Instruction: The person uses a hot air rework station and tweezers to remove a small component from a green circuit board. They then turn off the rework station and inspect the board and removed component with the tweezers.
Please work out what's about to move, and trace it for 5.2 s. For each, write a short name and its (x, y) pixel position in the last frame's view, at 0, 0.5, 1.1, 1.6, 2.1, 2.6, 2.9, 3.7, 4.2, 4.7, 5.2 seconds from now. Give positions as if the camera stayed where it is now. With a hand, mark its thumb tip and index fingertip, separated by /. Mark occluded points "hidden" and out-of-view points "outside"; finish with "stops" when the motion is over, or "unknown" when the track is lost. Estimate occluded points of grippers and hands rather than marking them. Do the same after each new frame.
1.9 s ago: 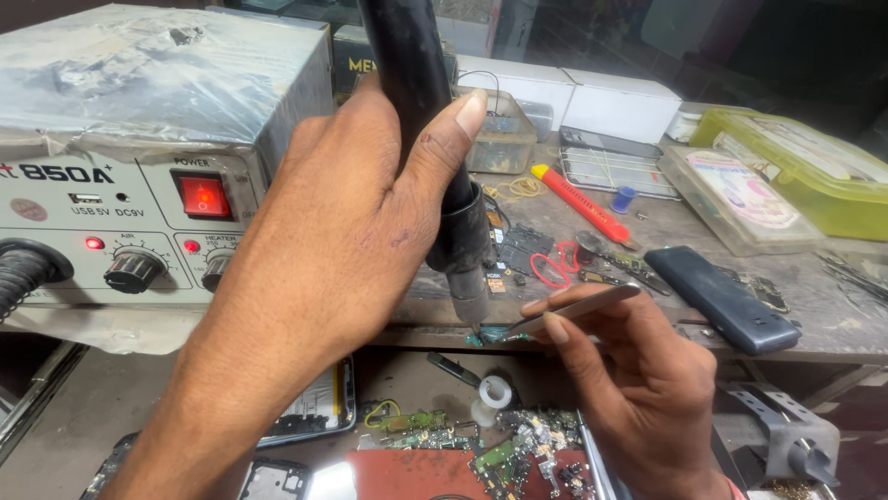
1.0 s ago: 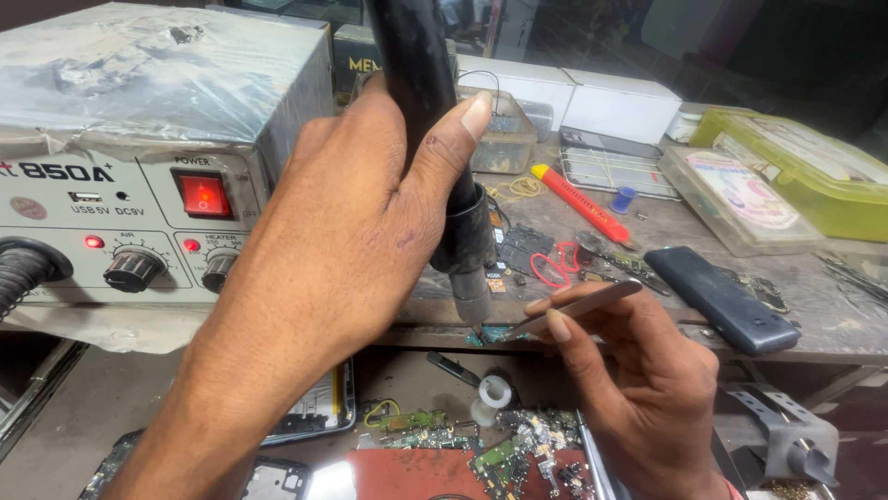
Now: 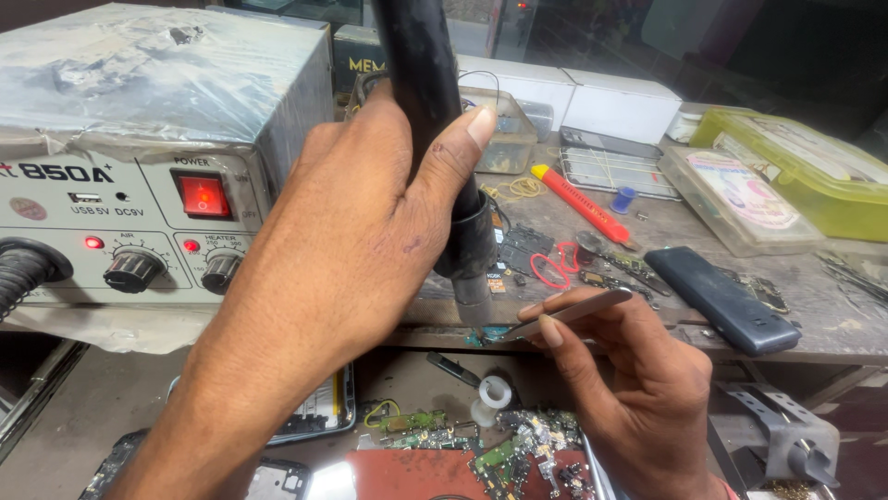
black hot air gun handpiece: (447, 164) (468, 171) (498, 208) (445, 224) (508, 280) (551, 294) (548, 292) (545, 294) (551, 300) (552, 295) (556, 292)
curved metal tweezers: (572, 326) (573, 321) (604, 361) (596, 377) (600, 385) (647, 434) (641, 430) (652, 431) (658, 437) (657, 442) (657, 420)
left hand: (475, 112)/(429, 181) (507, 120)/(463, 178) (537, 162)/(477, 225) (486, 171)/(422, 261) (544, 248)/(484, 292) (596, 257)/(518, 319) (596, 253)/(512, 316) (591, 257)/(510, 317) (601, 260)/(517, 314) (598, 258)/(517, 318) (606, 250)/(515, 325)

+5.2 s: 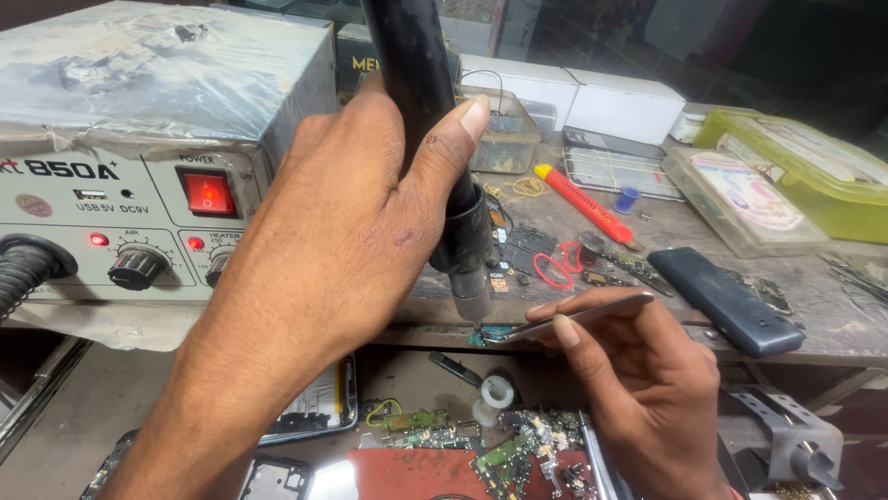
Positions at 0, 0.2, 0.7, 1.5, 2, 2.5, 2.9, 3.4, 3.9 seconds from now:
black hot air gun handpiece: (441, 157) (441, 157) (442, 159) (437, 160) (450, 167) (450, 172) (448, 169) (449, 168) (440, 178)
curved metal tweezers: (572, 318) (571, 313) (573, 302) (583, 355) (574, 400) (580, 382) (587, 358) (585, 346) (564, 348)
left hand: (474, 105)/(414, 198) (472, 110)/(418, 198) (471, 108)/(413, 195) (464, 112)/(411, 190) (481, 112)/(433, 175) (483, 118)/(431, 185) (482, 113)/(434, 176) (481, 113)/(434, 180) (469, 124)/(416, 201)
right hand: (568, 331)/(564, 308) (572, 325)/(567, 303) (574, 318)/(567, 292) (575, 361)/(580, 338) (555, 388)/(572, 371) (564, 380)/(583, 353) (582, 361)/(595, 337) (574, 344)/(587, 328) (547, 343)/(568, 335)

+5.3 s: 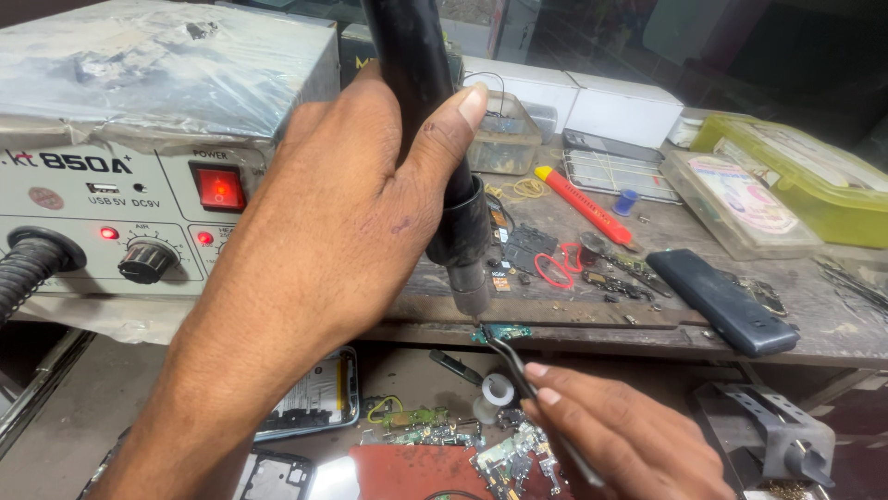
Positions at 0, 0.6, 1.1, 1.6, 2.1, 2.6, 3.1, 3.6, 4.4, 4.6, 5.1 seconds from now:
black hot air gun handpiece: (440, 151) (446, 150) (453, 152) (451, 154) (450, 154) (432, 136) (415, 123) (413, 107) (407, 90) (408, 70) outside
curved metal tweezers: (536, 404) (526, 390) (527, 391) (521, 394) (524, 398) (503, 389) (509, 389) (513, 396) (513, 401) (535, 421) (589, 454)
left hand: (467, 97)/(424, 183) (475, 94)/(425, 174) (484, 99)/(437, 177) (483, 96)/(434, 174) (479, 99)/(431, 178) (463, 79)/(409, 160) (444, 60)/(397, 151) (449, 24)/(405, 123) (433, 13)/(396, 119) outside/(392, 97) outside/(343, 17)
right hand: (525, 401)/(545, 379) (528, 416)/(533, 389) (524, 417)/(525, 400) (515, 407)/(515, 405) (519, 405)/(519, 404) (504, 398)/(494, 398) (510, 409)/(496, 395) (526, 428)/(514, 418) (518, 435)/(505, 421) (557, 468)/(541, 412) (578, 467)/(581, 454)

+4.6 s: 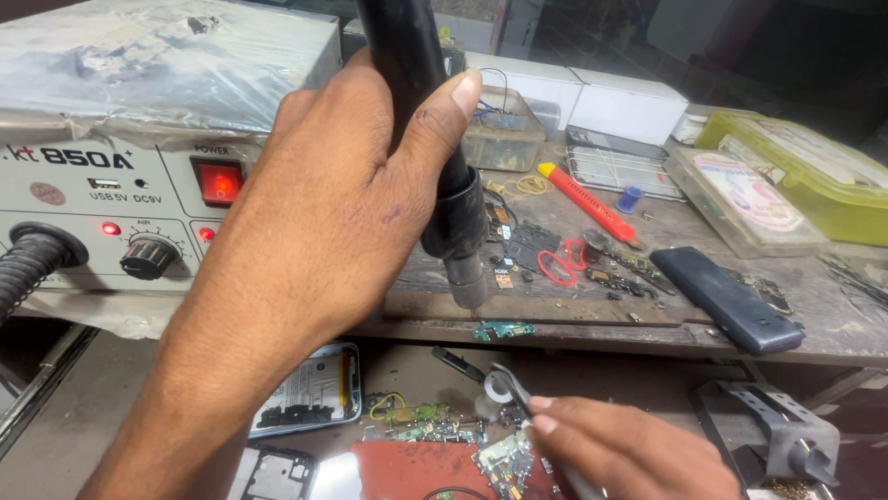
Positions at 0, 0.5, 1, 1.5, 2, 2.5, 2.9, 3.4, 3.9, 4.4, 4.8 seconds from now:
black hot air gun handpiece: (434, 144) (411, 97) (322, 32) (338, 88) (341, 94) (341, 92) (341, 94) (339, 96) (340, 103) (331, 94) (331, 89)
curved metal tweezers: (534, 421) (583, 450) (630, 484) (617, 307) (569, 292) (551, 286) (520, 281) (498, 255) (505, 241) (532, 250) (534, 293)
left hand: (467, 77)/(419, 160) outside/(388, 116) outside/(290, 46) outside/(297, 135) outside/(309, 113) outside/(315, 82) outside/(306, 131) outside/(300, 112) outside/(303, 102) outside/(295, 118) outside/(307, 78)
right hand: (553, 460)/(540, 414) (573, 461)/(576, 450) (594, 493)/(586, 464) (601, 317)/(595, 283) (547, 287)/(539, 259) (530, 283)/(515, 250) (509, 285)/(497, 255) (488, 267)/(492, 244) (492, 252)/(500, 235) (508, 260)/(515, 249) (514, 295)/(526, 276)

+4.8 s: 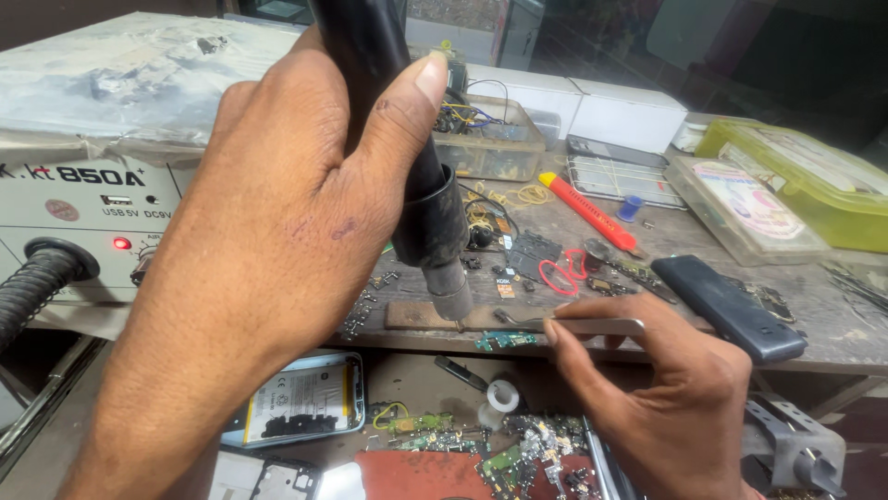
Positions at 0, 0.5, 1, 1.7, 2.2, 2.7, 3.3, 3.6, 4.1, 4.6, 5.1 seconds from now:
black hot air gun handpiece: (408, 150) (411, 151) (411, 152) (413, 151) (415, 151) (409, 144) (406, 148) (403, 147) (400, 121) (393, 122) (390, 124)
curved metal tweezers: (576, 326) (574, 341) (566, 370) (546, 376) (545, 379) (517, 412) (507, 415) (492, 429) (418, 431) (406, 421) (418, 418)
tiny metal connector: (501, 315) (502, 319) (500, 321) (499, 324) (503, 321) (479, 347) (476, 346) (479, 348) (474, 345) (455, 337) (455, 337)
left hand: (431, 63)/(382, 136) (434, 62)/(383, 145) (434, 62)/(390, 123) (437, 64)/(398, 114) (437, 58)/(402, 112) (437, 57)/(396, 118) (431, 61)/(392, 113) (433, 65)/(398, 119) (432, 25)/(381, 149) (423, 55)/(392, 143) (424, 50)/(388, 133)
right hand: (556, 328)/(568, 310) (564, 342)/(571, 321) (547, 364)/(555, 341) (531, 369)/(544, 353) (544, 384)/(543, 357) (536, 467)/(496, 401) (519, 462)/(482, 397) (505, 484)/(453, 415) (426, 450)/(369, 403) (394, 419)/(348, 394) (419, 412)/(369, 391)

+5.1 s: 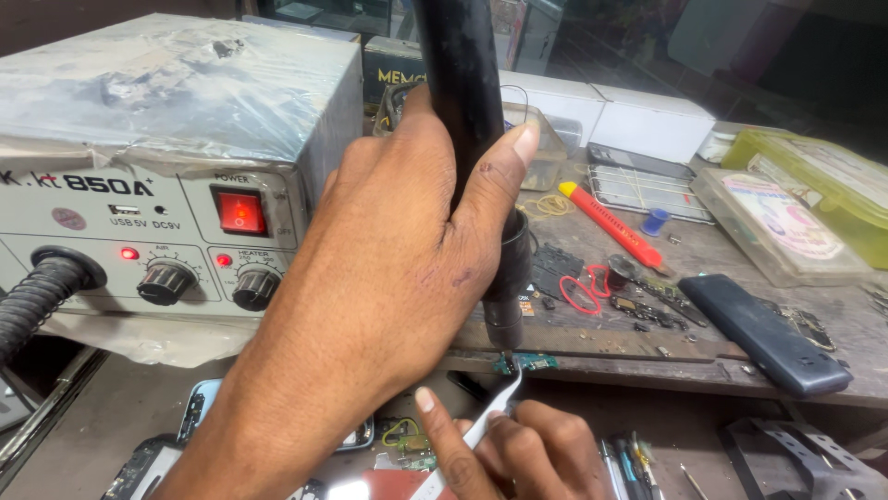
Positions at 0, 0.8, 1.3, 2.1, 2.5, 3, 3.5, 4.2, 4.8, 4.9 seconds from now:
black hot air gun handpiece: (486, 181) (472, 189) stops
curved metal tweezers: (473, 435) (495, 435) (487, 437) stops
left hand: (529, 126)/(478, 183) (505, 141)/(467, 174) (502, 150)/(467, 174) (509, 152)/(480, 182) stops
right hand: (472, 429)/(431, 406) (494, 453)/(459, 424) (481, 447)/(444, 425) (472, 448)/(440, 423) (473, 443)/(439, 426) (474, 448)/(438, 427) (469, 451)/(436, 428) (466, 452)/(462, 435) (453, 438)/(482, 437) (459, 448)/(462, 438)

